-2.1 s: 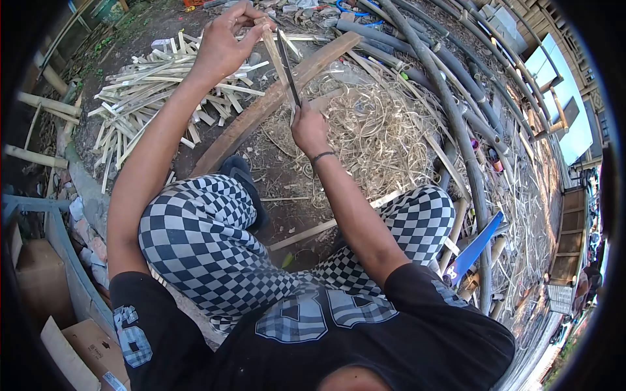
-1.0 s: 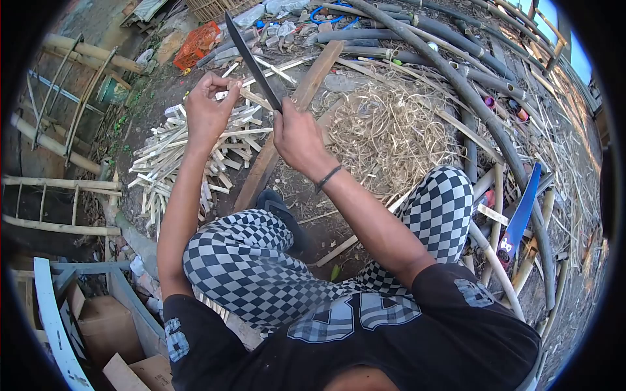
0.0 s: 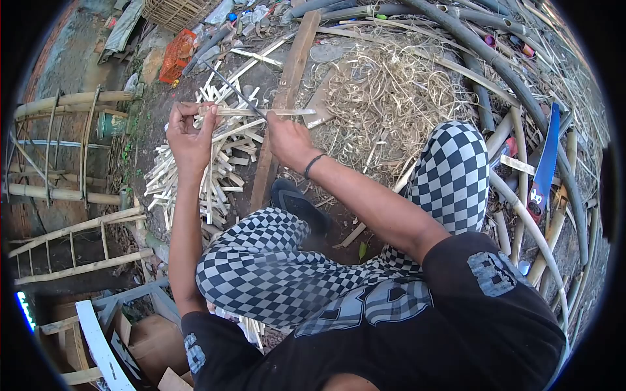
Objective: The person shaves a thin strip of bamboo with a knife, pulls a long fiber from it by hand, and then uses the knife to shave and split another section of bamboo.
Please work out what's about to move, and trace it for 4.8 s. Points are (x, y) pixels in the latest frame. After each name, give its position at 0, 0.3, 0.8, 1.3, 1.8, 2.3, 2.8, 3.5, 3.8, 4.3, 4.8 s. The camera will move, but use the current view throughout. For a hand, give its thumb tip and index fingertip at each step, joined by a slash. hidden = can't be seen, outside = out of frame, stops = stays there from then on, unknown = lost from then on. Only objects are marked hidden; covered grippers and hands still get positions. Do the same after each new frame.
large steel knife: (249, 104) (235, 91) (267, 99) (264, 104) (273, 103) (282, 102) (277, 119) (286, 120) (277, 128) (301, 116) (295, 113)
thin bamboo strip: (256, 112) (260, 107) (260, 110) (265, 113) (251, 107) (265, 91) (276, 105) (274, 108) (277, 103) stops
left hand: (214, 106)/(201, 108) (217, 100)/(202, 103) (209, 102)/(202, 101) (221, 94)/(224, 109) (201, 74)/(216, 100) (219, 106)/(246, 118) (220, 146)/(252, 149) (209, 150)/(245, 146) (226, 140)/(259, 142) stops
right hand: (277, 129)/(276, 120) (269, 127)/(265, 117) (292, 128)/(291, 119) (291, 131)/(289, 123) (277, 113)/(278, 113) (302, 109)/(305, 109) (310, 123)/(313, 118) (316, 124)/(319, 120) (308, 124)/(314, 120) (324, 120)/(330, 118) (323, 117)/(325, 114)

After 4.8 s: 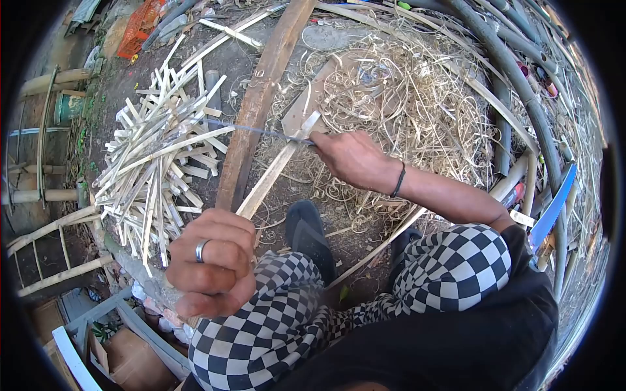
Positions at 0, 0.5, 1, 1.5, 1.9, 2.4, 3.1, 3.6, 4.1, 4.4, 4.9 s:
large steel knife: (279, 135) (296, 134) (333, 117) (271, 163) (264, 181) (280, 152) (289, 131) (286, 133) (291, 128) (282, 139) (306, 119)
thin bamboo strip: (269, 177) (274, 178) (269, 178) (258, 193) (266, 196) (259, 187) (267, 185) (259, 185) (258, 185) (261, 184) (265, 186)
left hand: (172, 310)/(228, 275) (187, 313)/(236, 280) (177, 307)/(227, 280) (193, 315)/(234, 259) (153, 301)/(215, 260) (139, 284)/(197, 252) (170, 311)/(221, 265) (159, 299)/(216, 263) (158, 300)/(215, 265) (162, 303)/(220, 265) (169, 305)/(224, 265)
right hand: (322, 147)/(324, 140) (339, 144)/(332, 138) (362, 132)/(359, 125) (324, 178)/(327, 171) (322, 200)/(326, 190) (320, 168)/(329, 163) (323, 146)/(328, 141) (321, 146)/(328, 142) (327, 137)/(329, 132) (320, 148)/(325, 141) (339, 132)/(336, 124)

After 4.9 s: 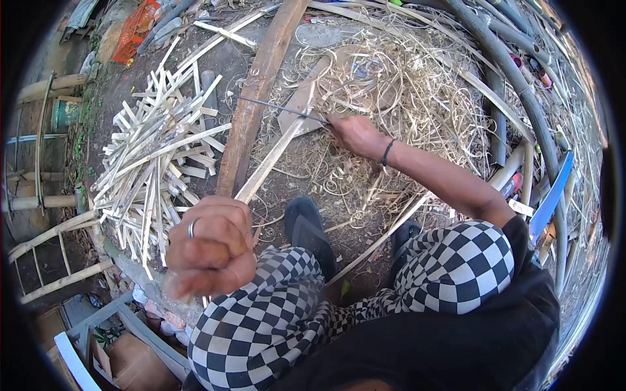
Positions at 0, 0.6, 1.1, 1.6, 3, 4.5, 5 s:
large steel knife: (301, 114) (302, 113) (309, 116) (301, 124) hidden outside outside
thin bamboo strip: (261, 172) (256, 167) (255, 165) (253, 166) (195, 204) outside hidden
left hand: (165, 294)/(221, 253) (158, 288)/(218, 252) (155, 281)/(213, 252) (156, 280)/(215, 253) (84, 163)/(142, 137) (422, 35)/(435, 58) (394, 16)/outside
right hand: (334, 126)/(331, 119) (337, 122)/(341, 119) (342, 128)/(345, 128) (349, 133)/(345, 130) unknown

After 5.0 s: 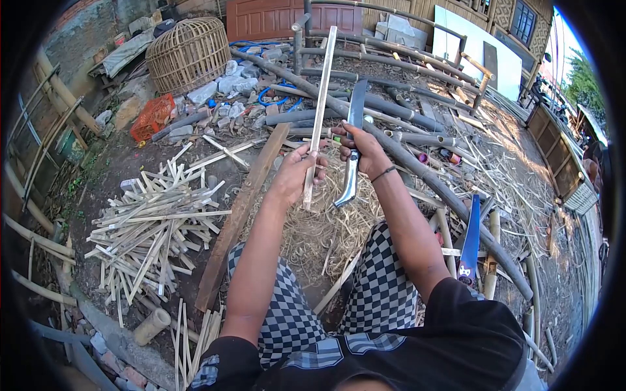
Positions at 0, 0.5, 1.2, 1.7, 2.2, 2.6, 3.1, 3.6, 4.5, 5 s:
large steel knife: (354, 132) (350, 129) (352, 124) (351, 123) (351, 121) (321, 126) (318, 121) (318, 121) (333, 119) (345, 116)
thin bamboo strip: (319, 117) (316, 98) (335, 97) (334, 106) (328, 130) (304, 138) (287, 145) (291, 147) (300, 143) (327, 141)
left hand: (317, 150)/(325, 143) (314, 149)/(322, 139) (322, 157)/(329, 147) (322, 159)/(328, 149) (315, 147)/(322, 150) (293, 126)/(306, 131) (284, 130)/(293, 139) (290, 131)/(301, 141) (293, 133)/(314, 144) (322, 161)/(326, 162)
right hand: (344, 118)/(333, 129) (339, 119)/(330, 130) (339, 114)/(330, 127) (334, 119)/(336, 131) (328, 128)/(334, 135) (305, 154)/(316, 157) (311, 132)/(316, 154) (312, 133)/(319, 153) (322, 125)/(325, 146) (321, 126)/(327, 137)

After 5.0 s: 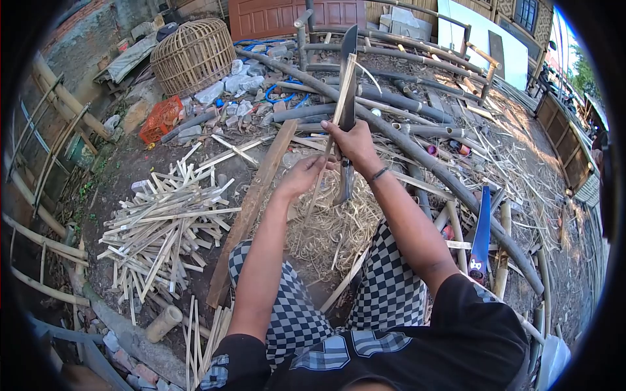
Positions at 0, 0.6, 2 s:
large steel knife: (347, 109) (298, 140) (316, 122)
thin bamboo strip: (332, 135) (298, 151) (298, 162)
left hand: (327, 156)/(332, 157) (300, 141)/(301, 135) (302, 158)/(297, 150)
right hand: (324, 121)/(331, 131) (293, 165)/(298, 146) (300, 135)/(307, 145)

